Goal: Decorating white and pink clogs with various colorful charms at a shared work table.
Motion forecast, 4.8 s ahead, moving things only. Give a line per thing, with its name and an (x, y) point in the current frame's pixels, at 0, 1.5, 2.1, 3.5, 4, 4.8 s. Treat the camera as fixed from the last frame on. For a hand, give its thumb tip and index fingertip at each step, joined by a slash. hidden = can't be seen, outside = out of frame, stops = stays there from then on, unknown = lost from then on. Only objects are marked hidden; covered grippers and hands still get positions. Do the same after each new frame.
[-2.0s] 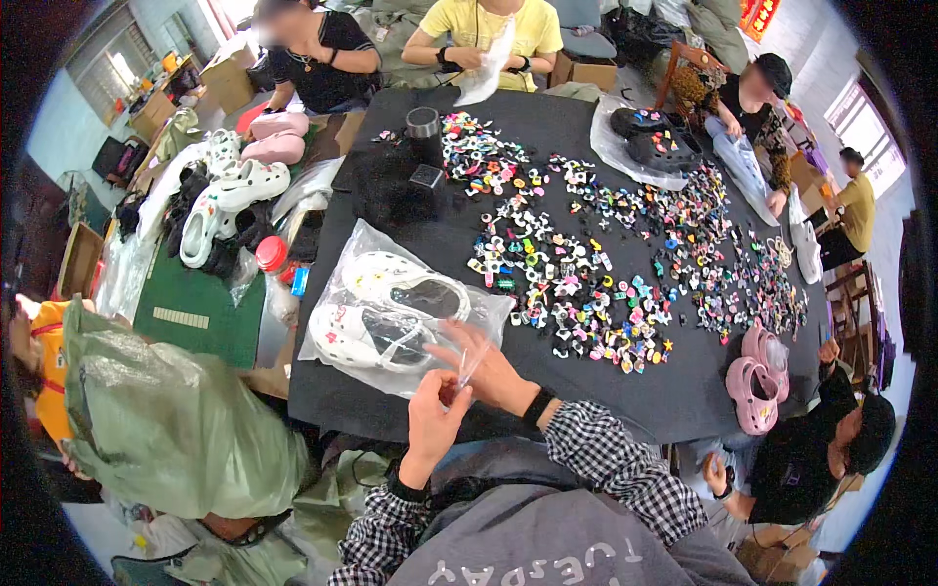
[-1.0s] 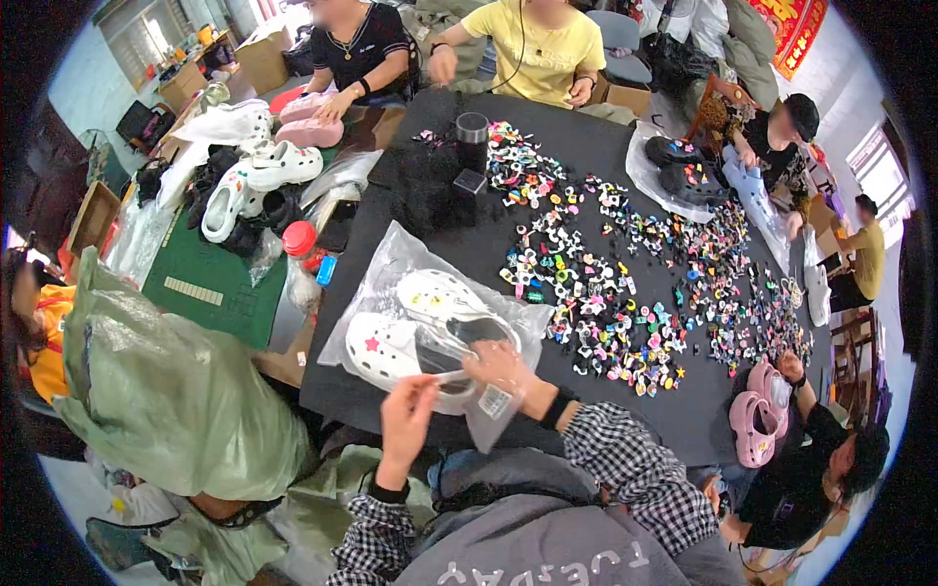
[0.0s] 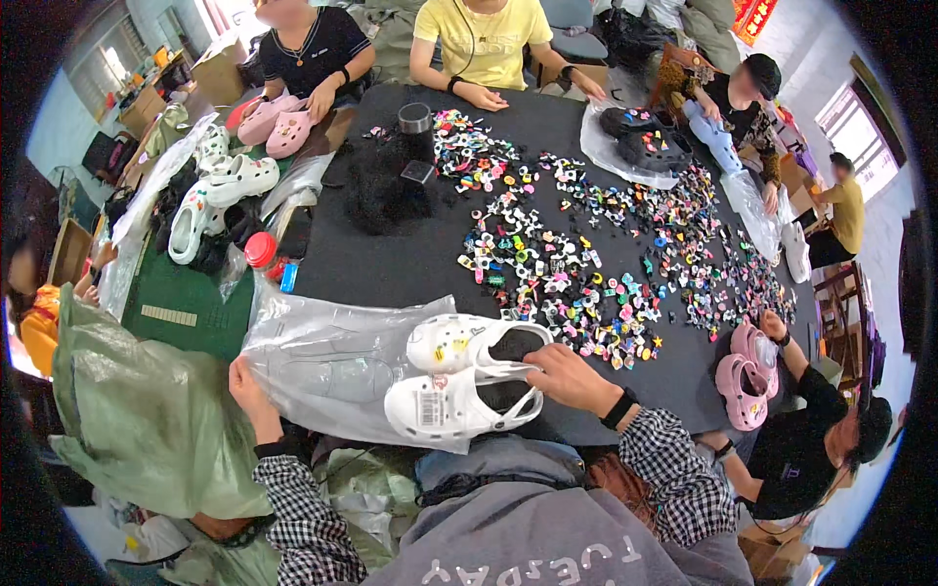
clear plastic bag: (352, 369) (201, 209) (143, 223) (143, 223) (143, 223) hidden
white clog with pink star charm: (457, 406) (467, 411) (464, 410) (405, 362) (421, 356) (420, 358)
white clog with yellow charms: (473, 346) (488, 349) (482, 350) (463, 357) (475, 371) (479, 366)
red and white charm: (438, 381) (455, 400) (448, 399) (417, 339) (438, 339) (441, 340)
left hand: (241, 359)/(250, 355) (119, 232)/(115, 222) (251, 301)/(258, 290) (398, 384)/(372, 345) (409, 378)/(412, 344) (383, 402)/(389, 404)
right hand: (541, 382)/(533, 376) (507, 394)/(510, 369) (500, 395)/(505, 370) (480, 391)/(495, 329) (491, 420)/(514, 358) (453, 388)/(438, 360)

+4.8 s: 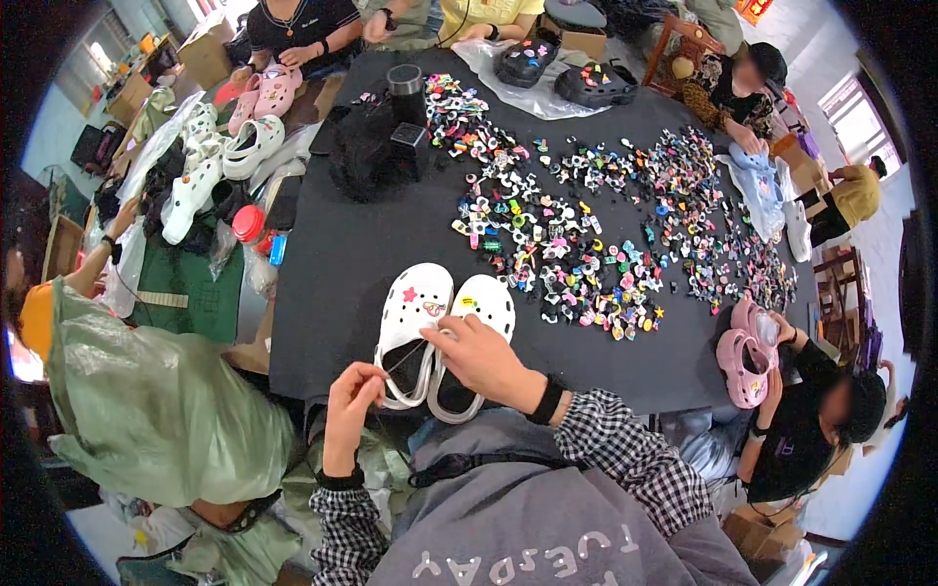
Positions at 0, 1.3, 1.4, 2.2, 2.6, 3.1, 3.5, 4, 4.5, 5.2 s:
left hand: (375, 377)/(381, 379) (401, 375)/(404, 355) (401, 374)/(403, 353) (396, 340)/(408, 334) (402, 342)/(411, 333) (420, 328)/(424, 322) (420, 333)/(423, 326) (414, 338)/(417, 330) (414, 335)/(420, 333) (410, 347)/(411, 339)
right hand: (448, 360)/(431, 330) (435, 421)/(419, 406) (437, 425)/(422, 412) (466, 397)/(455, 384) (448, 369)/(431, 348) (450, 368)/(431, 351) (451, 364)/(435, 351) (441, 378)/(430, 356) (442, 377)/(430, 356) (404, 323)/(428, 325)

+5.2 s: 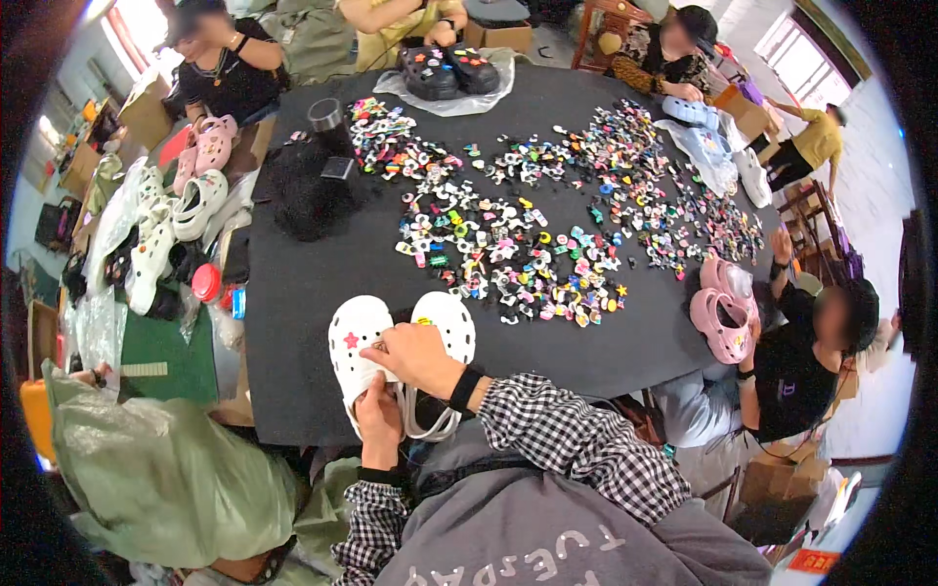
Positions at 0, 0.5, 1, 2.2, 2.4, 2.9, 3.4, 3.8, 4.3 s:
white clog with yellow charms: (443, 344) (443, 344) (443, 344) (443, 344) (443, 344) (443, 344) (442, 354) (441, 358) (431, 374)
left hand: (378, 376)/(379, 368) (367, 373)/(373, 362) (372, 362)/(378, 350) (382, 379)/(374, 366) (387, 375)/(381, 364) (392, 367)/(383, 352) (391, 360)/(384, 352) (384, 361)/(382, 356) (368, 363)/(369, 360)
right hand: (366, 354)/(390, 352) (379, 344)/(388, 344) (435, 311)/(425, 311) (602, 319)/(602, 314) (604, 318)/(606, 313) (548, 334)/(545, 323) (427, 388)/(419, 330) (433, 373)/(420, 330) (430, 389)/(416, 341)

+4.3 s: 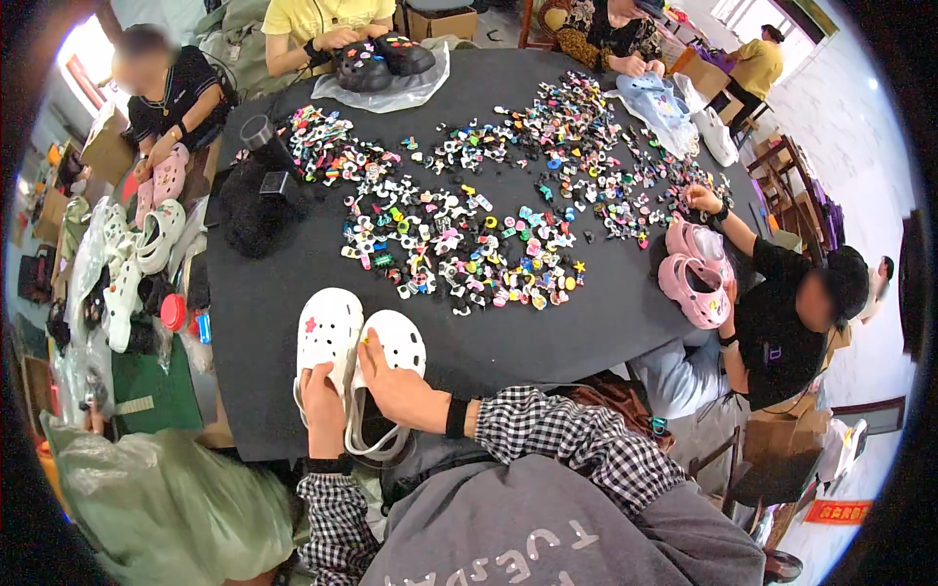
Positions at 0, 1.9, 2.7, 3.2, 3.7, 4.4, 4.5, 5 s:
dark pink striped charm: hidden hidden hidden (466, 272) (481, 272) (442, 304) stops
right hand: (392, 389)/(371, 343) (480, 307)/(472, 299) (462, 290)/(463, 276) (477, 274)/(469, 269) (486, 272)/(482, 267) (452, 298)/(449, 294) (462, 296)/(459, 292) (522, 288)/(519, 282)

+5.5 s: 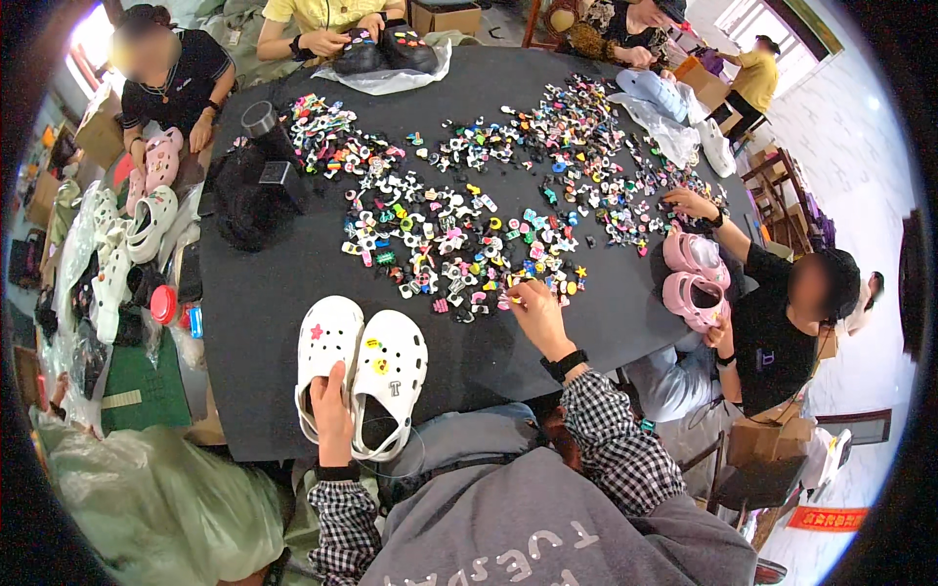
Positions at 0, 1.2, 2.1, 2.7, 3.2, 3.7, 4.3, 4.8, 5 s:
right hand: (516, 300)/(515, 293) (506, 298)/(515, 290) (510, 293)/(514, 284) (518, 286)/(514, 286) (504, 287)/(511, 289) (507, 290)/(509, 290) (525, 302)/(524, 296) (520, 320)/(528, 307) (518, 322)/(526, 309)

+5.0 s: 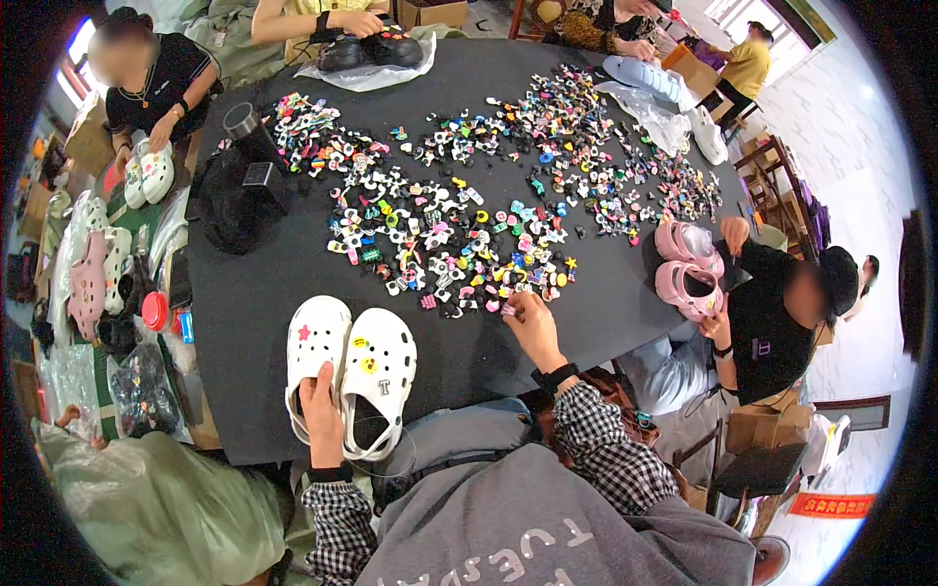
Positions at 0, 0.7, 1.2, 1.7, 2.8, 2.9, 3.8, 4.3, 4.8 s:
light pink charm: hidden hidden hidden hidden (526, 243) (526, 243) (523, 240) (543, 273) (547, 316)
right hand: (509, 316)/(516, 302) (511, 316)/(516, 301) (483, 262)/(482, 260) (456, 263)/(458, 256) (542, 254)/(536, 249) (544, 249)/(539, 244) (523, 238)/(532, 234) (540, 269)/(550, 268) (546, 313)/(550, 316)

